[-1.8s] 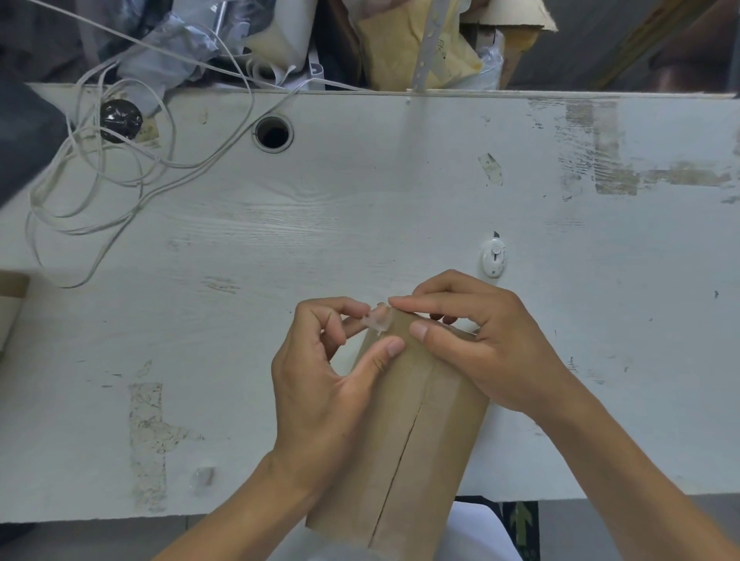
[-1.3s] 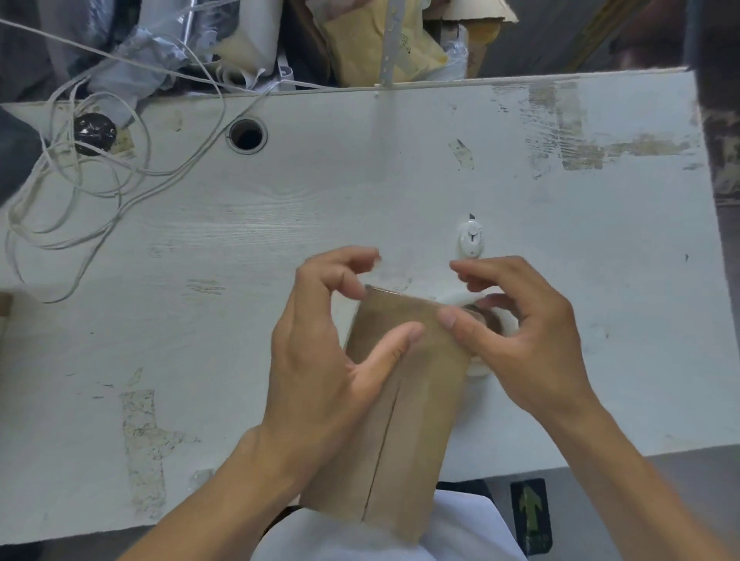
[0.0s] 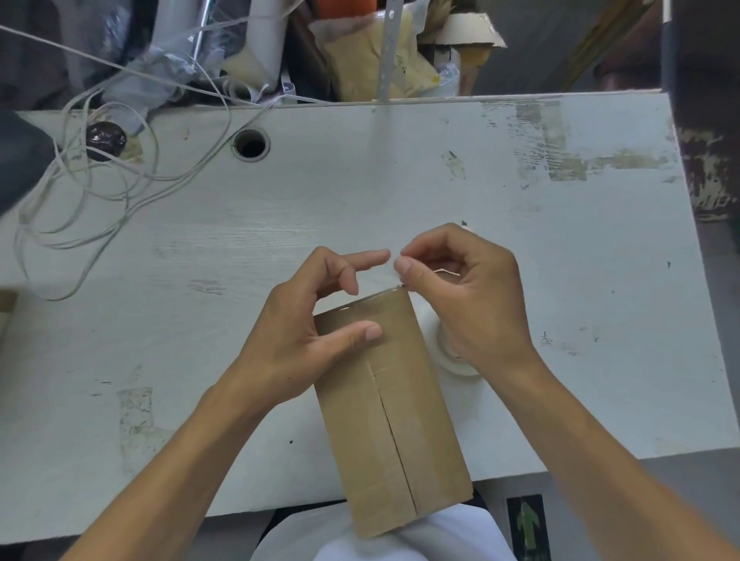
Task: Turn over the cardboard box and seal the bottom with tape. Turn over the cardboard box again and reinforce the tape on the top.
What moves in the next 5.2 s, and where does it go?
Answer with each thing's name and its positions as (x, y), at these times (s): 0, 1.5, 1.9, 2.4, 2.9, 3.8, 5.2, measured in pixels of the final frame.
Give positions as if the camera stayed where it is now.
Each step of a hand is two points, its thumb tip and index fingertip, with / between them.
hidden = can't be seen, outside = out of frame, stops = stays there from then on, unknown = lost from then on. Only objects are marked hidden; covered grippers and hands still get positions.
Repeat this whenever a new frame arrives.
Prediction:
brown cardboard box: (393, 411) (414, 406) (377, 387) (363, 397) (370, 372) (345, 366) (369, 372)
left hand: (382, 322)/(349, 293) (375, 322)/(364, 309) (295, 341)/(281, 335) (332, 411)/(301, 327) (397, 442)/(292, 372) (364, 395)/(285, 317) (484, 395)/(470, 351)
right hand: (398, 260)/(407, 256) (444, 255)/(431, 231) (421, 315)/(424, 245) (393, 428)/(393, 334) (394, 370)/(405, 297) (373, 426)/(377, 356) (480, 384)/(477, 331)

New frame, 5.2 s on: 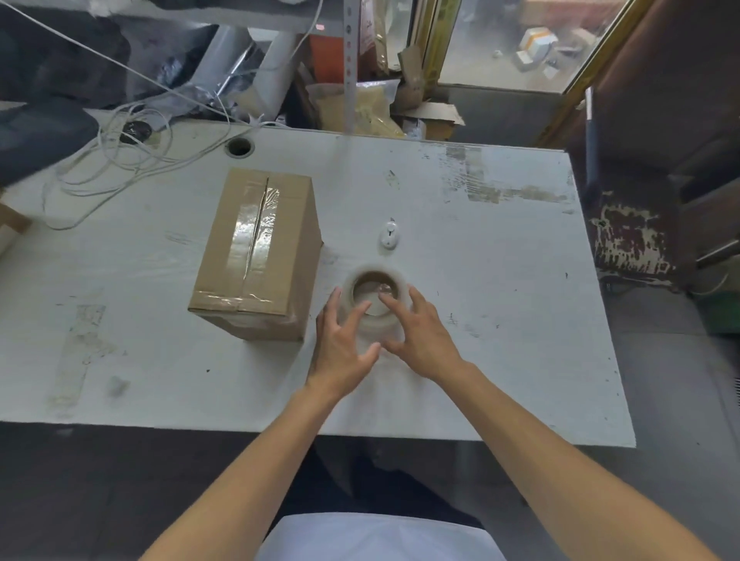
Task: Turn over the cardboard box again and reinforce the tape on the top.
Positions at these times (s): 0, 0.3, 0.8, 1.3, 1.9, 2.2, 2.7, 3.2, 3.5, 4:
roll of clear tape: (376, 295) (394, 312) (421, 312) (422, 297) (433, 301) (428, 287) (433, 295) (427, 304) stops
left hand: (380, 344)/(372, 303) (386, 342)/(388, 327) (413, 332)/(384, 276) (409, 341)/(394, 292) (457, 352)/(411, 237) (444, 329)/(390, 243) (393, 284)/(388, 263) (383, 294)/(379, 270) (381, 296)/(378, 278) (386, 292)/(387, 261)
right hand: (381, 339)/(382, 292) (392, 347)/(396, 305) (429, 336)/(430, 285) (418, 317)/(427, 268) (431, 317)/(451, 230) (421, 306)/(457, 215) (422, 316)/(446, 221) (418, 325)/(436, 235) (416, 328)/(433, 235) (415, 324)/(442, 231)

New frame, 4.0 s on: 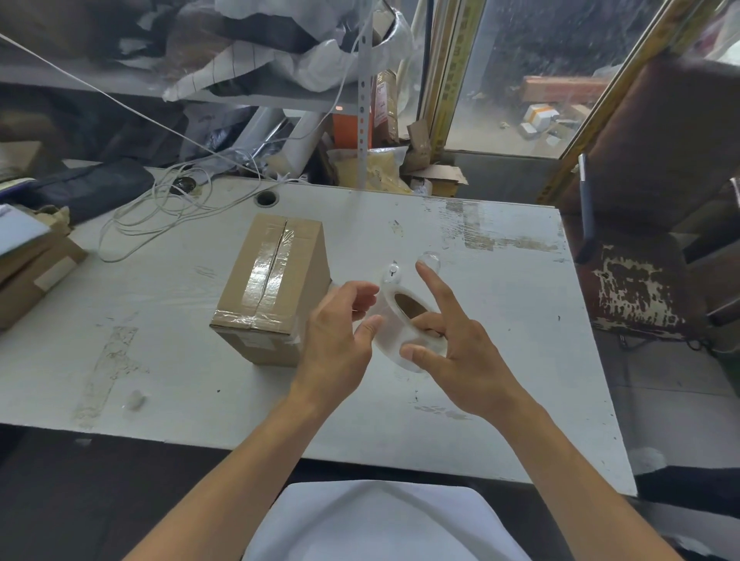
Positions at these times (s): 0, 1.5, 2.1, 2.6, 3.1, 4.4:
left hand: (376, 314)/(378, 288) (373, 307)/(375, 305) (357, 306)/(364, 308) (371, 304)/(376, 292) (364, 301)/(373, 293) (363, 294)/(367, 296)
right hand: (399, 343)/(418, 261) (403, 340)/(423, 263) (406, 344)/(427, 265) (404, 339)/(432, 260) (402, 339)/(423, 262) (407, 339)/(441, 260)

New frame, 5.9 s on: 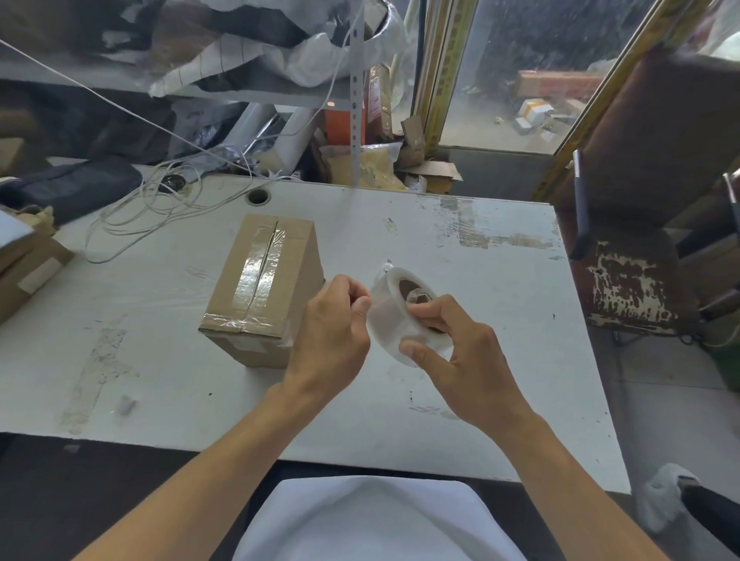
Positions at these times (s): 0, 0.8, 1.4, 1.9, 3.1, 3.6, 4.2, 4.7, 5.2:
roll of clear tape: (409, 315) (410, 320) (395, 324) (379, 287) (344, 237) (341, 237) (336, 231) (341, 235) (341, 239)
left hand: (358, 295)/(364, 302) (394, 303)/(369, 297) (334, 280)/(313, 283) (239, 220)/(216, 220) (229, 207)/(214, 211) (234, 215)/(220, 217) (234, 214)/(219, 214) (313, 260)/(303, 219) (304, 298)/(315, 239)
right hand: (401, 344)/(409, 313) (401, 326)/(409, 301) (369, 305)/(389, 286) (343, 273)/(367, 258) (317, 213)/(345, 212) (315, 215)/(343, 217) (293, 214)/(344, 215) (304, 216)/(345, 217) (332, 219)/(338, 210)

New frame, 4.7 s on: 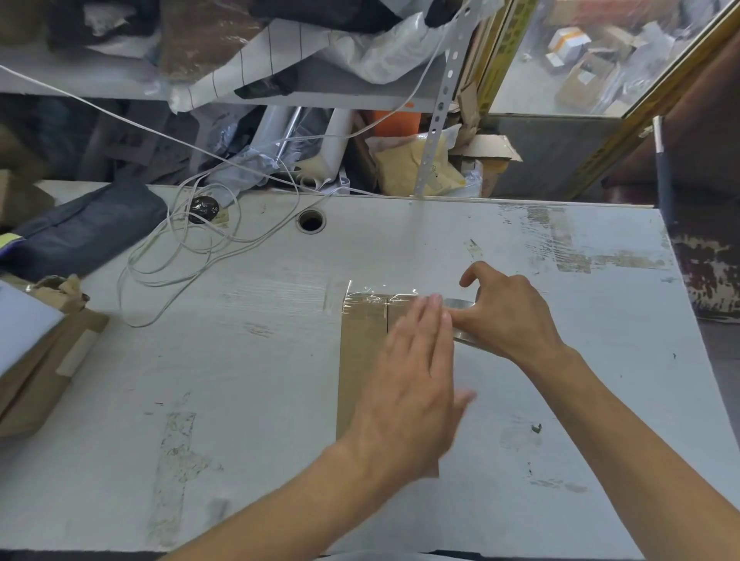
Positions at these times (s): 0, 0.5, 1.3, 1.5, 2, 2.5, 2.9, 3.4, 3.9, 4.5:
small white oval cutter: hidden hidden (496, 319) (493, 315) (522, 313) (466, 321) (454, 322) (468, 316) (460, 352) (463, 323)
left hand: (464, 380)/(434, 314) (438, 409)/(438, 325) (435, 409)/(441, 324) (435, 408)/(441, 324) (448, 403)/(431, 326) (442, 397)/(413, 323) (434, 395)/(411, 324) stops
right hand: (430, 303)/(464, 283) (457, 296)/(456, 276) (475, 328)/(488, 281) (482, 314)/(492, 279) (517, 301)/(540, 243) (453, 313)/(495, 250) (443, 313)/(482, 247) (459, 309)/(495, 246) (448, 343)/(470, 273) (455, 320)/(486, 277)

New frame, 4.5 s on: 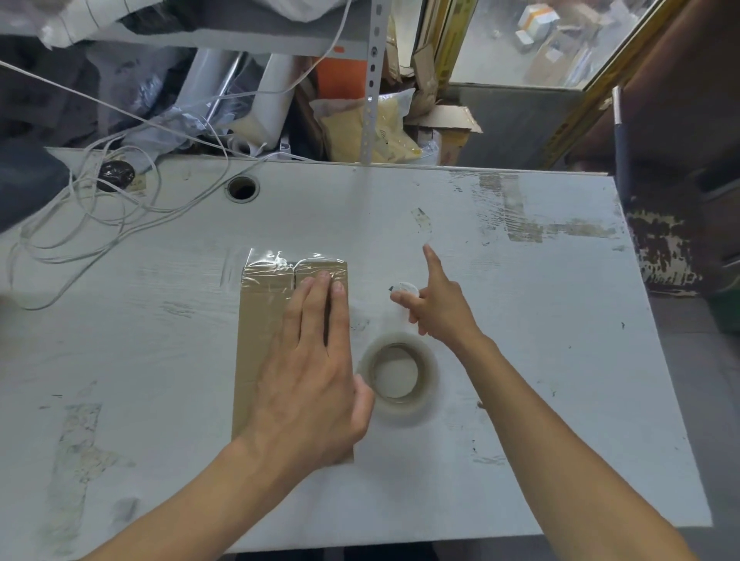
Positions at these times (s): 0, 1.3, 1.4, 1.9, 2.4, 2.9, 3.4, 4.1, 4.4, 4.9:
brown cardboard box: (294, 360) (294, 360) (294, 360) (294, 356) (294, 359) (293, 361) (287, 397) (282, 428) (282, 440) (290, 451)
small white oval cutter: (404, 295) (418, 287) stops
left hand: (353, 374)/(327, 290) (280, 326)/(254, 283) (280, 325)/(252, 281) (288, 324)/(235, 262) (291, 331)/(229, 248) (255, 289)/(216, 241) (252, 318)/(235, 269) (273, 333)/(241, 312) (270, 325)/(244, 319) (257, 327)/(253, 321)
right hand: (393, 292)/(429, 245) (302, 302)/(302, 245) (302, 303)/(304, 245) (304, 296)/(336, 227) (316, 285)/(380, 218) (324, 281)/(375, 223) (325, 322)/(364, 251) (308, 338)/(353, 284) (312, 334)/(346, 292) (328, 331)/(350, 296)

